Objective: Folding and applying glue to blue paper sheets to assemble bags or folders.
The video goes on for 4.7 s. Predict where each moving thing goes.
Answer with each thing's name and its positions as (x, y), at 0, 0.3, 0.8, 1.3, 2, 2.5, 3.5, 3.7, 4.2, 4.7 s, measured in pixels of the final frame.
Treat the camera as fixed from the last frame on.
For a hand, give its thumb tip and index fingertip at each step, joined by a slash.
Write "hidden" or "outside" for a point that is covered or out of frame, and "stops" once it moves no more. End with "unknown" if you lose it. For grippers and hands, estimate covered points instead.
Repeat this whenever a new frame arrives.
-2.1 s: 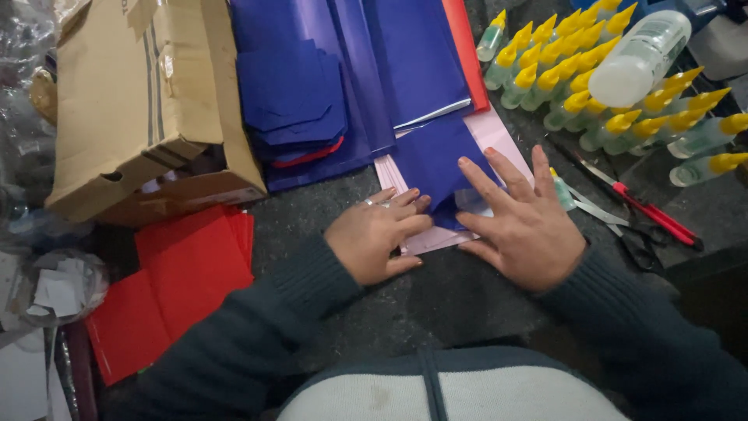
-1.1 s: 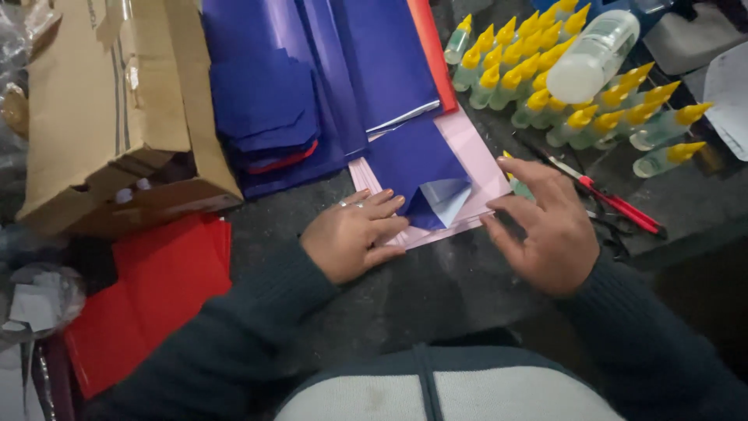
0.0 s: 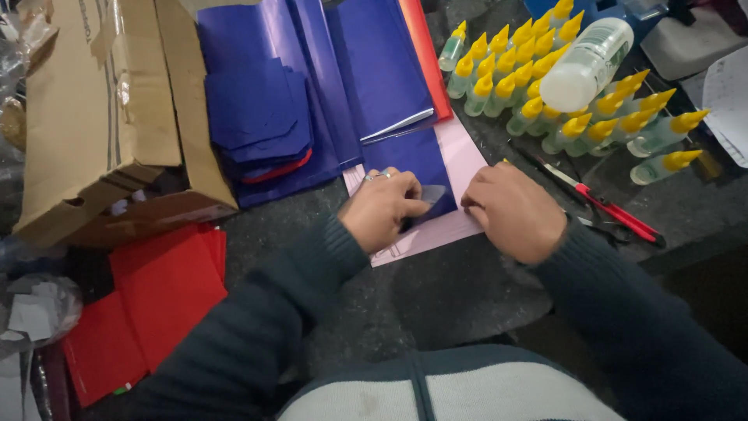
left hand: (404, 219)/(427, 214) (403, 214)/(429, 212) (410, 225)/(424, 223) (403, 239)/(427, 232) (394, 236)/(424, 239) (398, 242)/(426, 237) (402, 243)/(426, 226) stops
right hand: (469, 214)/(468, 208) (477, 214)/(469, 208) (481, 231)/(459, 212) (475, 242)/(455, 219) (476, 243)/(444, 224) (473, 242)/(441, 220) (475, 238)/(450, 216) (466, 231)/(441, 207) (467, 231)/(439, 207) (494, 258)/(461, 238)

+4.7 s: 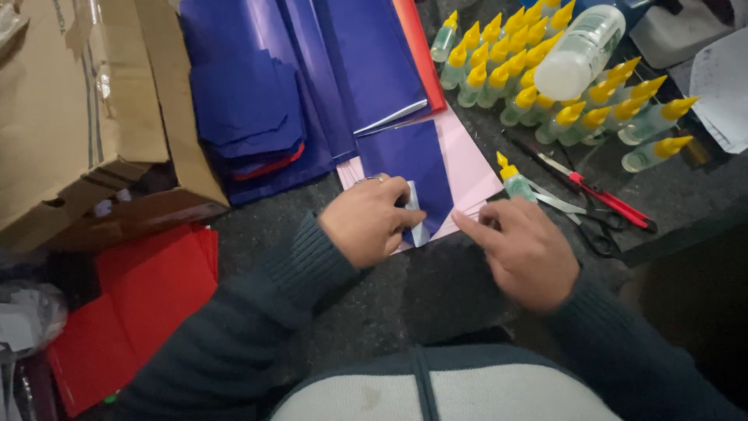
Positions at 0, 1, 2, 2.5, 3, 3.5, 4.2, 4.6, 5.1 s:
small glue bottle with yellow nozzle: (515, 182) (517, 189) (449, 224) (454, 215) (463, 211) (456, 219) stops
left hand: (398, 236)/(423, 221) (401, 235)/(386, 204) stops
right hand: (491, 250)/(457, 231) (515, 198)/(527, 169) (446, 232)/(450, 224) (449, 225)/(455, 218) (460, 220)/(466, 208) (452, 226)/(461, 220) (450, 228)/(456, 221) stops

